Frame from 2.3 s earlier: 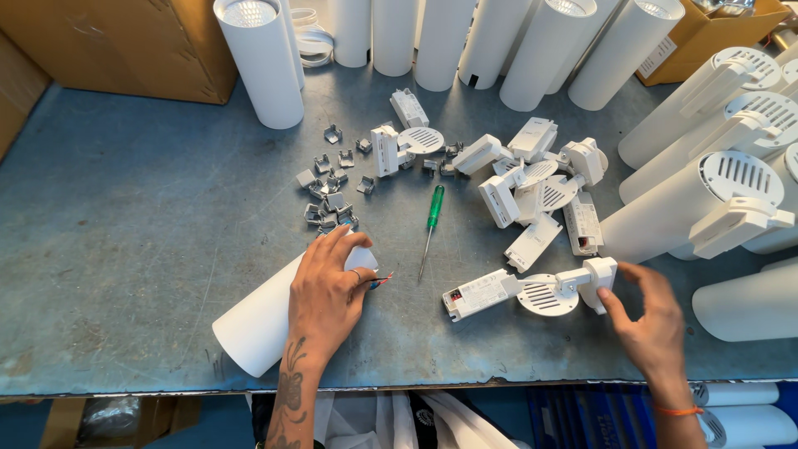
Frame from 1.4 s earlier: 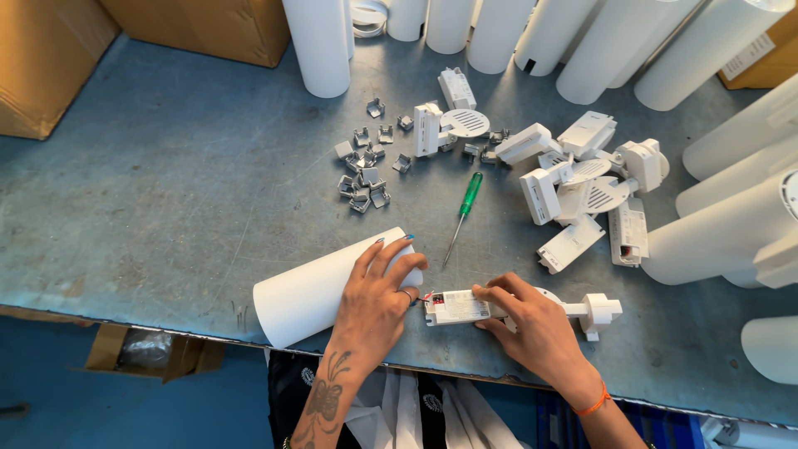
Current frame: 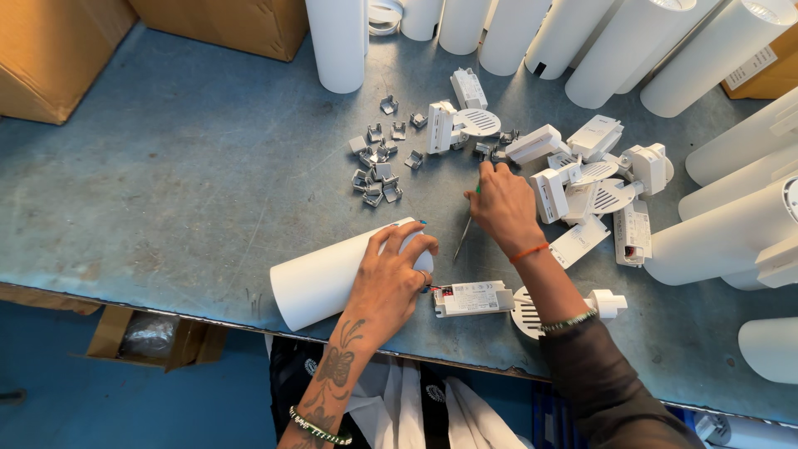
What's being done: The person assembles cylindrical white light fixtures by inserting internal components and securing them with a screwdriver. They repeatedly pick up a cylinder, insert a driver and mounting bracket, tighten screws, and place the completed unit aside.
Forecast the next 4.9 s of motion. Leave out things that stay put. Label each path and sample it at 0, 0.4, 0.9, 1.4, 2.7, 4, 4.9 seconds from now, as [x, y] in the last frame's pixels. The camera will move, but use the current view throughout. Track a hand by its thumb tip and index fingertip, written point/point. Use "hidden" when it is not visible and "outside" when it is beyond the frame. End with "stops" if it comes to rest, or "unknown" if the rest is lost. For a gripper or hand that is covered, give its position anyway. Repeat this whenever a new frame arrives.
white cylindrical light housing: [343, 274] [346, 276] [352, 276] [351, 276] [355, 279] [361, 279] [363, 275]
green-handled screwdriver: [470, 217] [510, 178] [502, 277] [482, 289] stops
left hand: [417, 285]/[424, 288] [418, 289]/[424, 292] [423, 293]/[429, 296] [417, 295]/[424, 297] [422, 298]/[427, 306] [438, 300]/[433, 306] [437, 293]/[432, 301]
right hand: [469, 194]/[485, 178] [507, 196]/[500, 160] [566, 225]/[538, 261] [524, 258]/[526, 290] [528, 256]/[529, 289] [529, 259]/[532, 290] [521, 262]/[524, 290]

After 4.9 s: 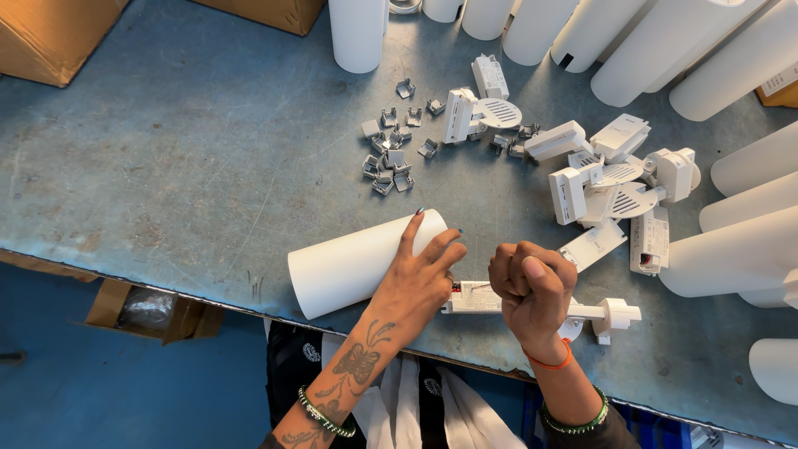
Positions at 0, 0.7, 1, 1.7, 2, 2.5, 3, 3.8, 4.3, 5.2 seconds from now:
white driver with vented cap and mounting bracket: [499, 301] [499, 301] [499, 301] [499, 301] [499, 301] [499, 301] [499, 301] [499, 301] [547, 306] [550, 304]
green-handled screwdriver: [486, 287] [489, 283] [488, 283] [493, 285] [491, 282] [484, 284] [479, 285] [504, 289] [478, 292] [489, 311]
left hand: [440, 286]/[435, 293] [448, 278]/[442, 287] [448, 278]/[442, 286] [445, 282]/[442, 288] [446, 281]/[442, 289] [446, 280]/[442, 288] [450, 280]/[447, 287] [445, 286]/[441, 295] [444, 274]/[444, 269] [441, 276]/[436, 278]
right hand: [533, 262]/[532, 291] [567, 250]/[535, 289] [557, 241]/[533, 284] [560, 244]/[532, 274] [558, 245]/[530, 275] [547, 249]/[523, 280] [541, 251]/[517, 282] [556, 284]/[537, 299] [471, 291]/[456, 277] [461, 310]/[466, 270]

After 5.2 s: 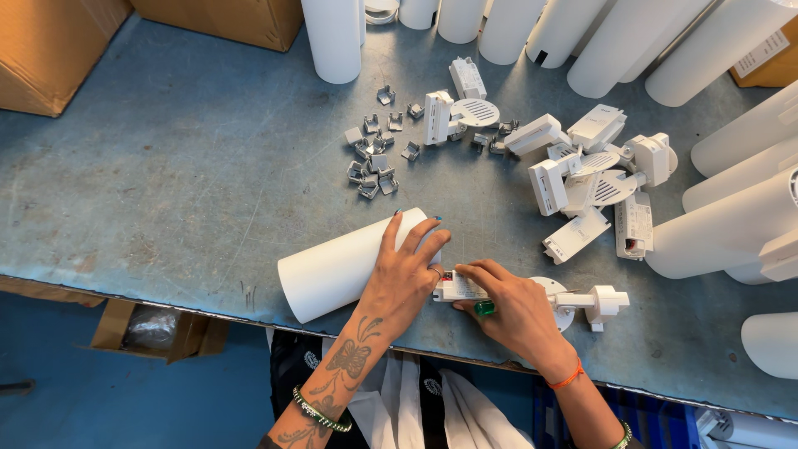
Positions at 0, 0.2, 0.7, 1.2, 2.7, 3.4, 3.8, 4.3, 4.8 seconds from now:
green-handled screwdriver: [484, 307] [484, 305] [484, 304] [494, 272] [466, 270] [473, 267] [477, 266] [502, 247] [521, 233]
left hand: [434, 276]/[430, 278] [433, 275]/[429, 277] [433, 273]/[430, 277] [434, 273]/[430, 281] [440, 274]/[430, 283] [449, 278]/[444, 286] [437, 284]/[432, 293] [418, 283]/[438, 269] [434, 287]/[431, 292]
right hand: [456, 308]/[458, 268] [458, 307]/[457, 268] [451, 307]/[453, 269] [566, 215]/[531, 256] [513, 214]/[501, 263] [492, 222]/[488, 267] [530, 220]/[514, 266] [549, 241]/[528, 259] [534, 216]/[538, 214]

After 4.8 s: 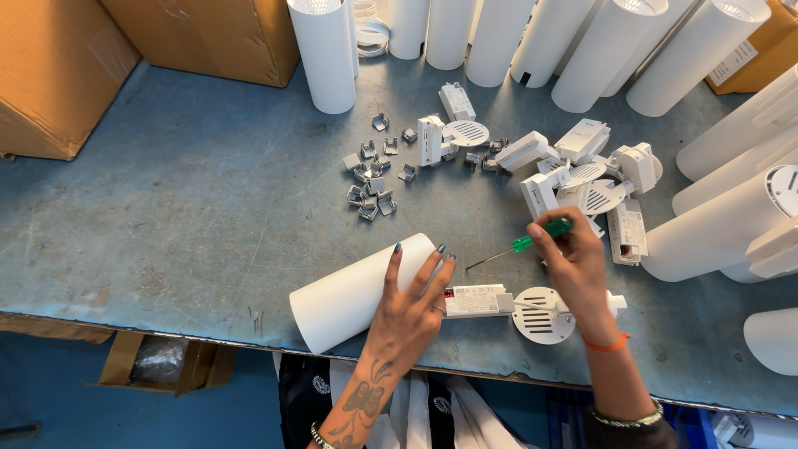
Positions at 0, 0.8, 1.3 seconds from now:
white cylindrical light housing: [364, 292] [351, 289] [359, 258]
green-handled screwdriver: [519, 246] [497, 218] [497, 218]
left hand: [438, 304]/[435, 309] [427, 302]/[428, 289] [409, 288]/[414, 274]
right hand: [531, 229]/[535, 226] [436, 248]/[425, 233] [398, 214]/[373, 202]

